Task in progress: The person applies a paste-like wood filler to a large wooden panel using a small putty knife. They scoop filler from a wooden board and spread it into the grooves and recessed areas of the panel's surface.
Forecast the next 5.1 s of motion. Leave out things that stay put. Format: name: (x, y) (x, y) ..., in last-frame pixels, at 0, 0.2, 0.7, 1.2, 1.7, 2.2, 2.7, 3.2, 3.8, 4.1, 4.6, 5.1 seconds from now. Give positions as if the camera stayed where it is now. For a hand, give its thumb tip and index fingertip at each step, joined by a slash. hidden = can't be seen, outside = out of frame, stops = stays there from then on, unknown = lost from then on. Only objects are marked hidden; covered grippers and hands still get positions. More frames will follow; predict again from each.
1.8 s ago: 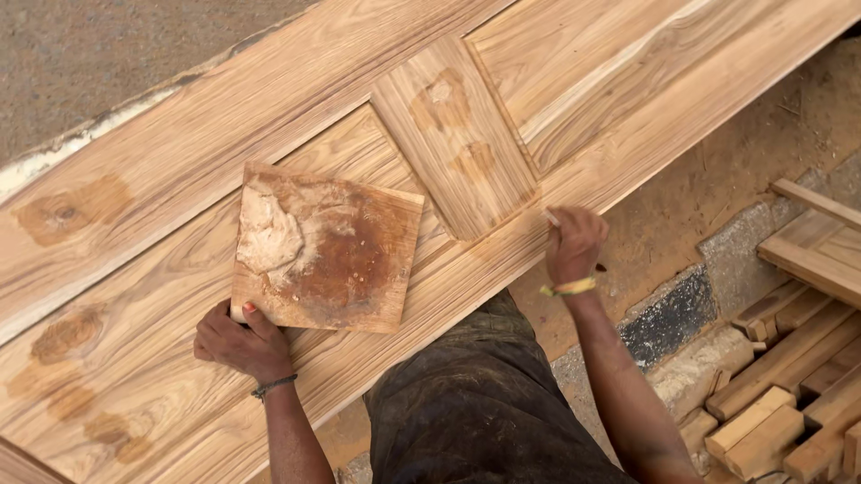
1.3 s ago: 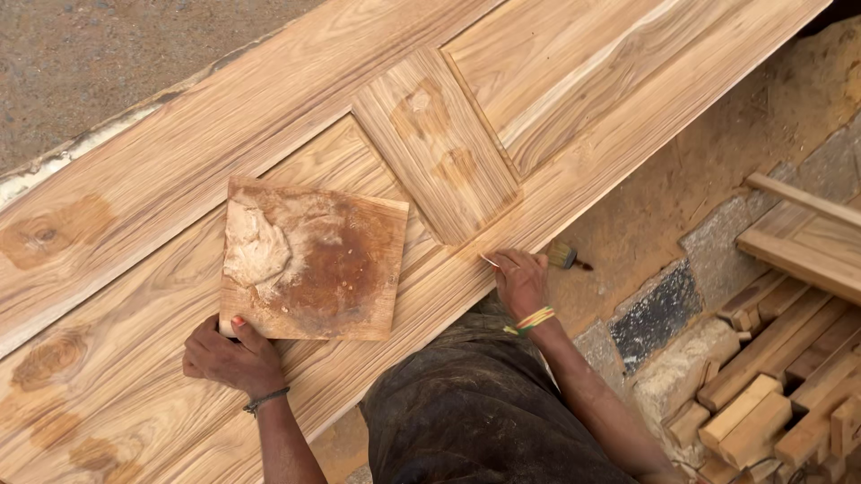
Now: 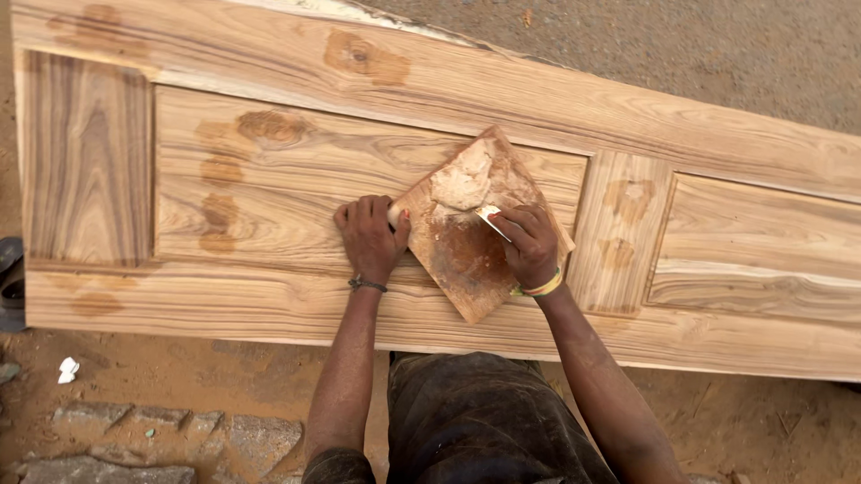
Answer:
square wooden board with filler: (482, 223) (479, 224) (481, 229) (476, 228) (467, 228) (467, 222) (468, 221) (465, 222) (463, 222) stops
small putty knife: (492, 219) (480, 210) (478, 216) (587, 238) (617, 156) (596, 150) (598, 152) (607, 147) (636, 148) (649, 151) (654, 165) (653, 180)
left hand: (404, 209)/(387, 205) (401, 210)/(386, 205) (405, 215)/(389, 210) (399, 211)/(383, 208) (392, 212)/(375, 213) (393, 213)/(378, 214) (395, 209)/(379, 212) (392, 212)/(377, 215) (391, 211)/(374, 214) (390, 211)/(373, 213) stops
right hand: (507, 230)/(493, 215) (491, 219)/(481, 209) (490, 232)/(482, 225) (597, 235)/(580, 235) (619, 159)/(616, 149) (607, 163)/(594, 152) (611, 163)/(598, 153) (616, 156)/(608, 143) (651, 156)/(643, 145) (662, 157)/(654, 152) (662, 181)/(653, 158) (665, 186)/(652, 176)

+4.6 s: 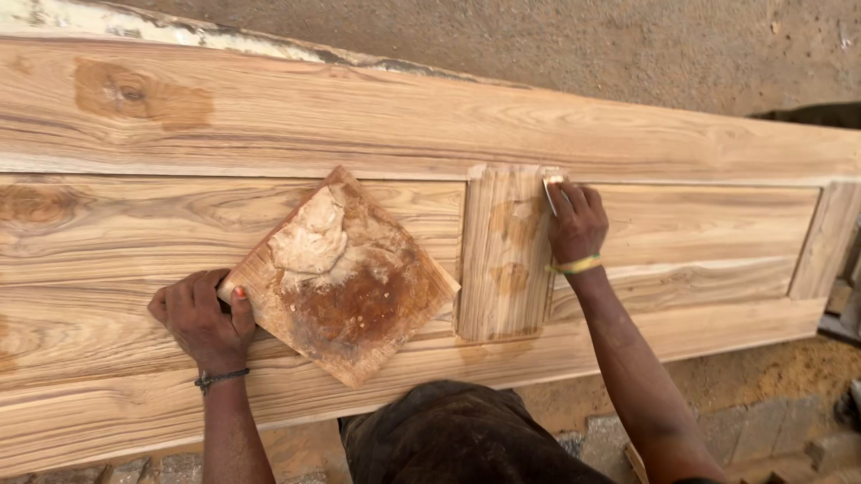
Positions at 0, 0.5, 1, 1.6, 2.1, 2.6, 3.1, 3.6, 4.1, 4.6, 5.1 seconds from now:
square wooden board with filler: (342, 276) (343, 280) (363, 284) (358, 272) (349, 271) (345, 265) (341, 270) (341, 269) (344, 271) (346, 276) (348, 282)
small putty knife: (552, 190) (552, 204) (475, 161) (581, 161) (615, 162) (550, 167) (562, 136) (567, 149) (546, 195) (516, 157) (511, 172)
left hand: (240, 286)/(225, 279) (240, 293)/(223, 284) (265, 294)/(251, 291) (263, 298)/(247, 293) (252, 292)/(236, 289) (245, 273)/(230, 270) (241, 279)/(225, 275) (242, 276)/(226, 272) (244, 278)/(229, 272) (248, 279)/(232, 277) (247, 286)/(233, 283)
right hand: (561, 206)/(550, 183) (564, 211)/(551, 201) (496, 169)/(472, 170) (599, 179)/(577, 177) (614, 167)/(608, 159) (548, 188)/(542, 173) (568, 142)/(566, 137) (573, 149)/(562, 150) (559, 196)/(550, 193) (523, 164)/(515, 149) (525, 171)/(508, 169)

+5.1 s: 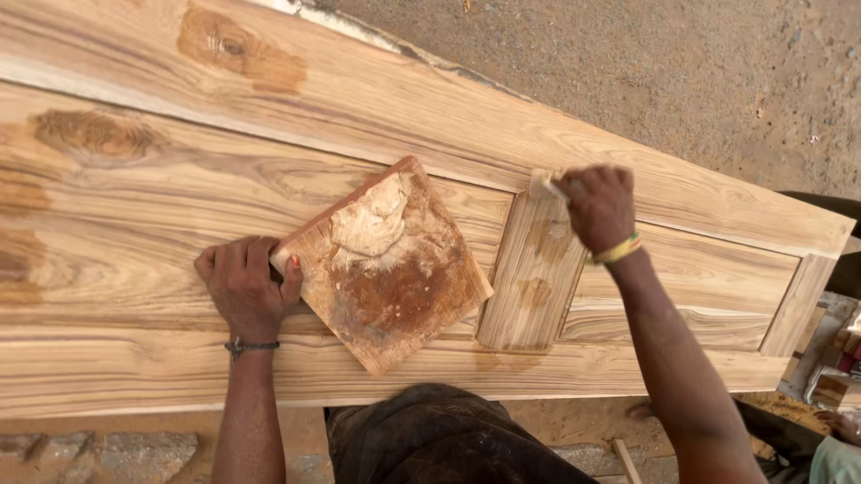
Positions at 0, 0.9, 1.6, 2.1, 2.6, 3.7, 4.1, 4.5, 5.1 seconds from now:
square wooden board with filler: (386, 265) (391, 268) (385, 262) (356, 285) (369, 298) (471, 309) (471, 319) (461, 313) (444, 303)
small putty knife: (554, 186) (561, 157) (530, 203) (436, 273) (443, 296) (641, 254) (673, 303) (669, 301) (662, 297)
left hand: (291, 252)/(272, 248) (297, 254)/(277, 249) (280, 244)/(259, 234) (258, 285)/(236, 268) (279, 285)/(262, 268) (422, 306)/(402, 289) (423, 306)/(398, 288) unknown
right hand: (568, 186)/(552, 182) (576, 162)/(560, 162) (542, 208)/(535, 189) (439, 279)/(432, 269) (444, 298)/(432, 290) (641, 258)/(643, 249) (679, 301)/(680, 298) (685, 324)/(682, 318) (668, 306)/(671, 303)

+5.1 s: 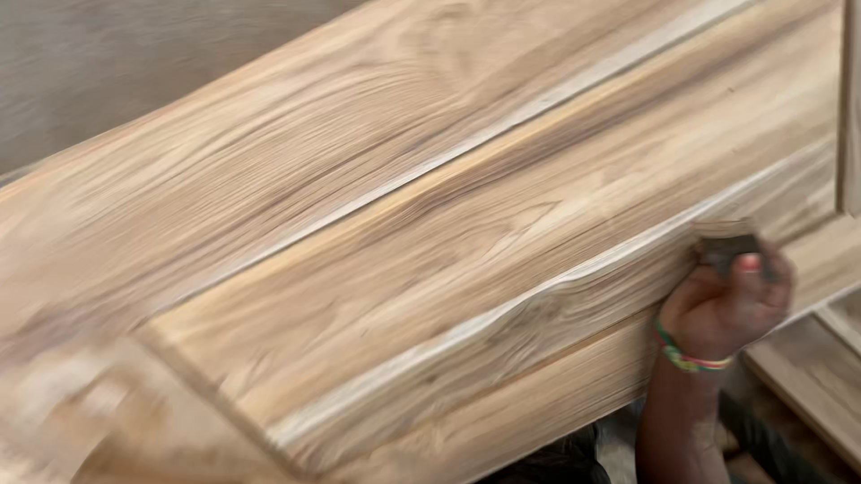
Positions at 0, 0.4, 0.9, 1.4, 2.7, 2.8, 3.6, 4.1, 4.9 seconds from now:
small putty knife: (728, 247) (466, 303) (326, 315) (312, 221) (241, 318) (260, 316) (307, 308) (376, 365) (389, 323)
right hand: (754, 268)/(764, 252) (474, 304)/(468, 282) (345, 353)/(314, 328) (313, 233)/(319, 219) (285, 323)/(241, 321) (301, 321)/(257, 321) (323, 304)/(307, 296) (400, 378)/(369, 369) (402, 337)/(391, 320)

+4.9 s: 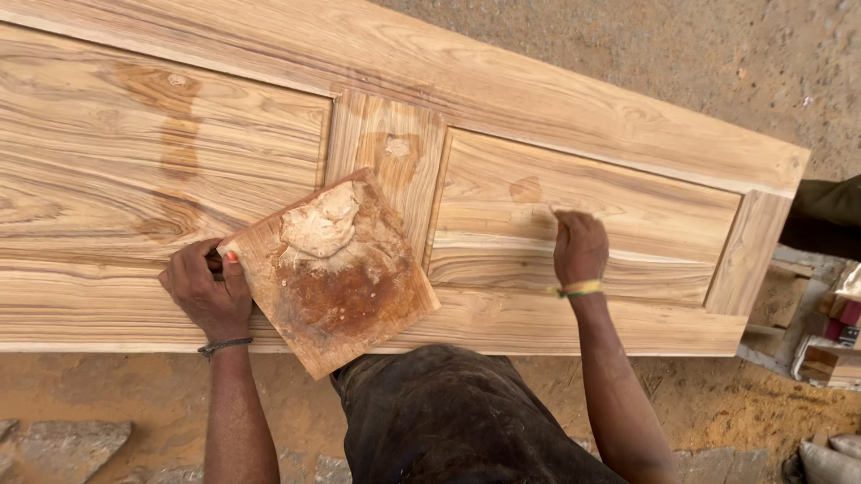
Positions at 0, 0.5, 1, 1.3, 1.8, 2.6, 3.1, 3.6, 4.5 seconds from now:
small putty knife: (554, 214) (499, 216) (512, 233) (523, 207) (546, 222) (546, 173) (517, 249) (516, 252) (534, 265)
right hand: (558, 221)/(555, 213) (509, 224)/(507, 213) (524, 246)/(513, 229) (536, 213)/(520, 204) (556, 225)/(543, 218) (551, 181)/(545, 178) (523, 251)/(519, 244) (520, 270)/(514, 248) (543, 268)/(542, 274)

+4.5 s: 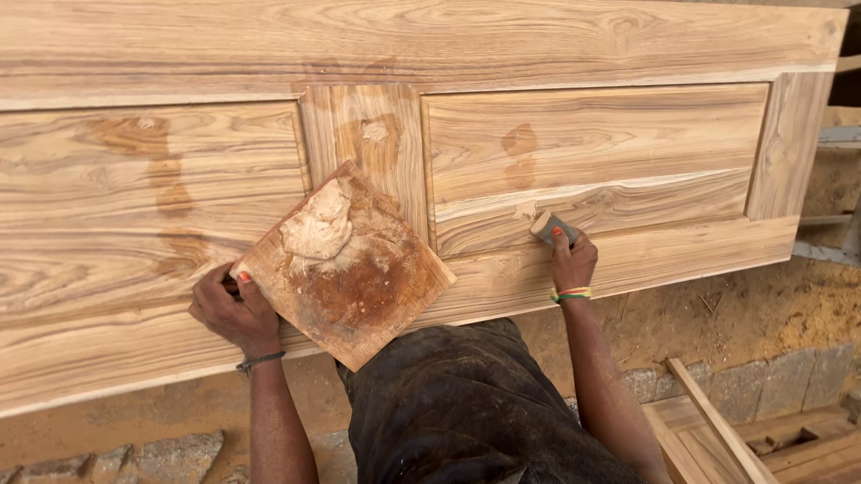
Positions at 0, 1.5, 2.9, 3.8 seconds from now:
square wooden board with filler: (347, 265) (328, 257) (320, 254) (321, 259)
small putty knife: (550, 227) (520, 224) (507, 216) (531, 226)
left hand: (242, 273)/(229, 266) (227, 265)/(209, 250) (218, 263)/(218, 255) (217, 268)/(218, 263)
right hand: (560, 229)/(560, 234) (526, 224)/(526, 218) (525, 223)/(505, 220) (542, 218)/(528, 219)

